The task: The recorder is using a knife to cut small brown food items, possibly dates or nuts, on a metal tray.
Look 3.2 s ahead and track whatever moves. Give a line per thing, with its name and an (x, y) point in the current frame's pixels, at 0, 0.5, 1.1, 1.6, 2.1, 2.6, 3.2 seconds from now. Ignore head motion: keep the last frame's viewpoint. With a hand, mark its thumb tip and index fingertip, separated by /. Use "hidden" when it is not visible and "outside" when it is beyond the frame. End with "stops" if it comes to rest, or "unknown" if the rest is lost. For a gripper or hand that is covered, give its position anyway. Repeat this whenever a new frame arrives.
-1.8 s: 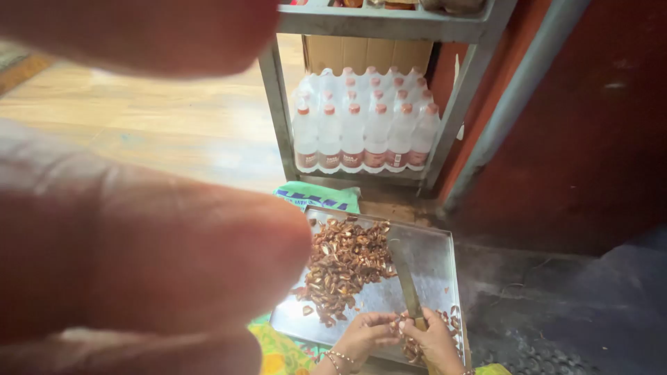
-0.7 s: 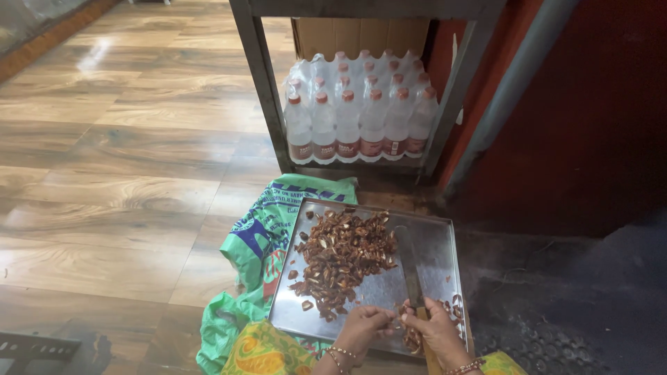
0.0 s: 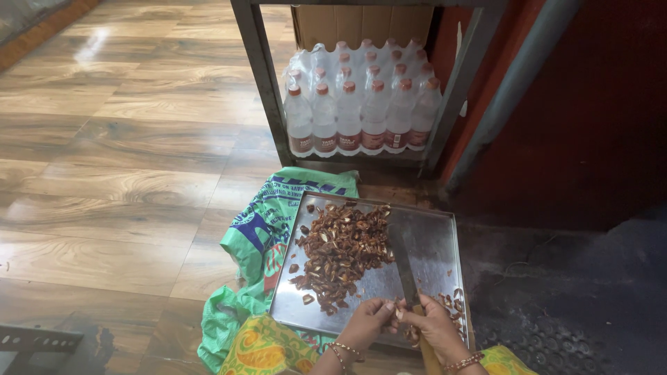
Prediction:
long knife with wooden handle: (407, 279) (400, 278) (394, 283) (393, 285) (393, 281) (391, 284) (430, 269)
left hand: (392, 304)/(398, 312) (388, 298)/(396, 306) (392, 304)/(398, 312) (392, 306)/(396, 312) (384, 295)/(394, 304) (387, 305)/(391, 315) (389, 309)/(384, 306)
right hand: (400, 313)/(401, 306) (395, 314)/(397, 305) (388, 319)/(397, 311) (390, 317)/(395, 314) (393, 311)/(398, 311) (400, 313)/(401, 311) (424, 302)/(427, 294)

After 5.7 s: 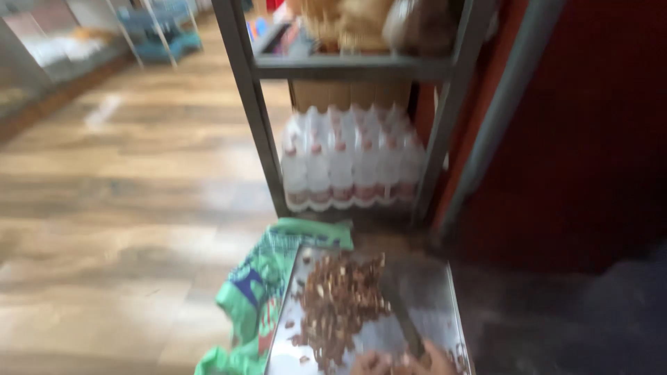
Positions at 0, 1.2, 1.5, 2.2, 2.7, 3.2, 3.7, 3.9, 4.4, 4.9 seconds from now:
long knife with wooden handle: (405, 323) (415, 332) (414, 333) (400, 346) (396, 350) (396, 347) (391, 347) (398, 343) (419, 339) (445, 337)
left hand: (390, 361)/(389, 363) (401, 372)/(395, 357) (399, 368)/(403, 364) (399, 366)/(404, 366) (395, 369)/(401, 369) (396, 364)/(401, 365) (393, 366)/(402, 361) (393, 368)/(393, 366) outside/(398, 374) outside
right hand: (409, 358)/(411, 346) outside/(413, 360) (414, 373)/(414, 363) outside/(407, 374) outside/(414, 374) (403, 369)/outside (402, 369)/(392, 370) (405, 367)/(401, 374) (419, 365)/(430, 374) (443, 359)/(445, 367)

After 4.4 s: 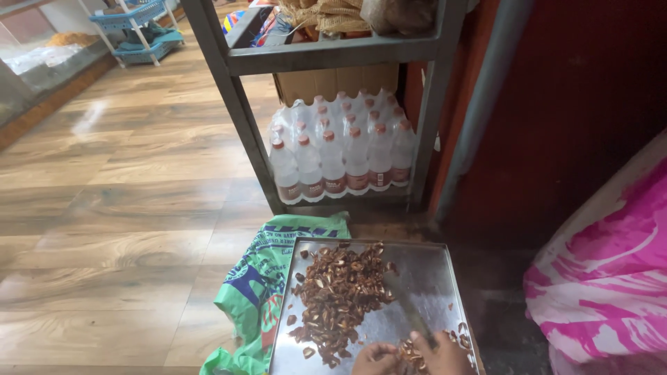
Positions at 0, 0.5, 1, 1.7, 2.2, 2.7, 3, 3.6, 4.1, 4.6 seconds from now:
long knife with wooden handle: (413, 314) (437, 309) (439, 311) (440, 309) (433, 309) (408, 373) (438, 347) (445, 311) (416, 313) (409, 317)
brown date piece: hidden hidden hidden hidden hidden hidden hidden hidden (394, 333) (404, 343)
left hand: (396, 355)/(394, 349) outside/(417, 370) (404, 363)/(399, 358) (363, 350)/(366, 332) (346, 343)/(343, 328) (327, 328)/(324, 318) (340, 325)/(337, 324) (349, 338)/(349, 325) (380, 327)/(381, 324) (396, 335)/(400, 333)
right hand: (414, 339)/(426, 346) (437, 331)/(440, 338) (434, 344)/(438, 344) (443, 344)/(447, 337) (433, 347)/(436, 338) outside outside/(457, 358) (451, 342)/(463, 339) (417, 341)/(416, 337) (405, 361)/(408, 338)

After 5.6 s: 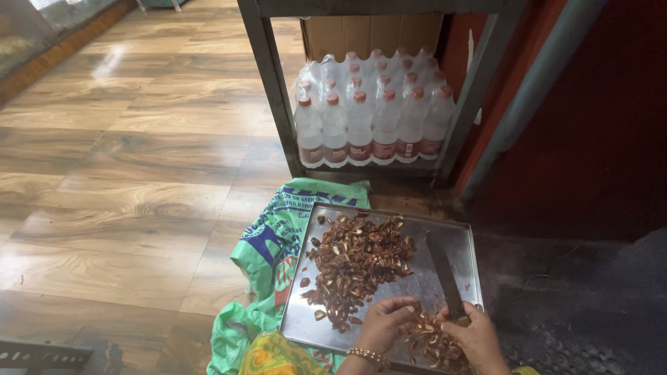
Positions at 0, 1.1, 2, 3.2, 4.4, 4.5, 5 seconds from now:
long knife with wooden handle: (447, 281) (429, 289) (420, 294) (430, 287) (423, 290) (424, 288) (433, 284)
brown date piece: (418, 311) (425, 316) (423, 320) (405, 301) (423, 316) stops
left hand: (411, 307)/(413, 301) (419, 312)/(424, 312) (416, 317)/(421, 321) (402, 299)/(403, 295) (419, 314)/(423, 314) (419, 314)/(425, 314) (424, 317)/(426, 316)
right hand: (441, 321)/(441, 311) (423, 327)/(430, 316) (418, 333)/(414, 311) (428, 327)/(434, 318) (414, 324)/(426, 313) (415, 325)/(427, 314) (427, 318)/(429, 317)

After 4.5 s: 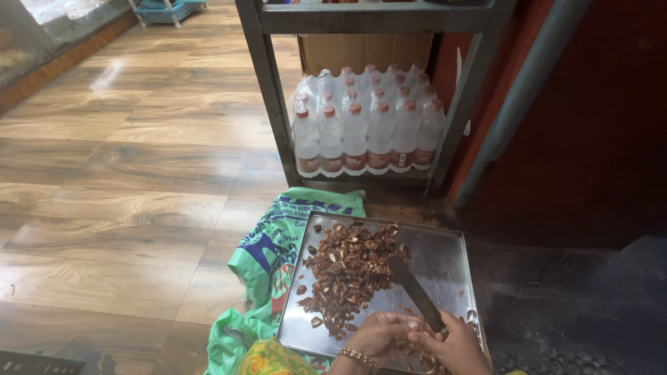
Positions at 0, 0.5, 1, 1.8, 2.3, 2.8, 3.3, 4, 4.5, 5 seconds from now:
long knife with wooden handle: (420, 298) (429, 293) (424, 291) (446, 294) (454, 292) (461, 286) (480, 285) (479, 288) (475, 284) (473, 280)
brown date piece: (419, 327) (420, 327) (406, 331) hidden hidden hidden hidden hidden hidden hidden
left hand: (415, 323)/(421, 324) (420, 327)/(422, 326) (409, 330)/(412, 336) (379, 335)/(380, 312) (346, 313)/(347, 309) (349, 317)/(351, 317) (354, 321)/(354, 318) (385, 343)/(396, 321) outside outside/(414, 370)
right hand: (411, 335)/(423, 324) (423, 329)/(425, 327) (425, 331)/(425, 327) (442, 325)/(458, 315) (449, 318)/(469, 313) (457, 311)/(465, 313) (470, 301)/(468, 312) (466, 303)/(467, 313) stops

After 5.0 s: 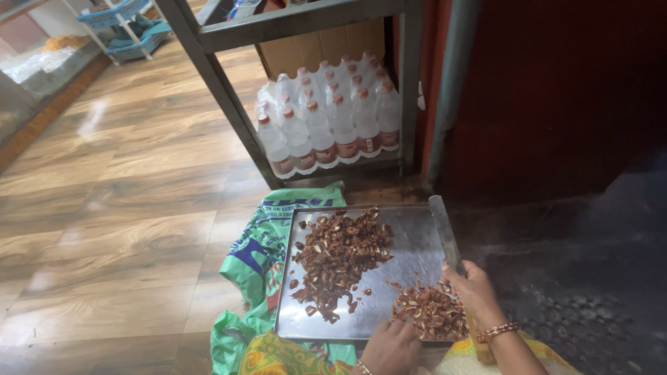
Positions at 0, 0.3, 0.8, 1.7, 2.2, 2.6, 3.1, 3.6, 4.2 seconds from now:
long knife with wooden handle: (449, 246) (449, 248) (455, 246) (415, 255) (393, 277) (391, 276) (390, 277) (386, 281) (377, 281)
brown date piece: hidden hidden hidden (382, 294) (393, 303) (392, 304) (390, 303) stops
left hand: (413, 348)/(410, 340) (386, 319)/(393, 311) (337, 308)/(338, 299) (378, 300)/(379, 297) (383, 301)/(388, 299) stops
right hand: (443, 266)/(447, 277) (445, 269)/(448, 275) (448, 271)/(454, 270) (421, 278)/(418, 280) (393, 306)/(392, 294) (389, 309)/(394, 301) (388, 307)/(392, 304) (388, 307)/(394, 309) (388, 302)/(388, 317)

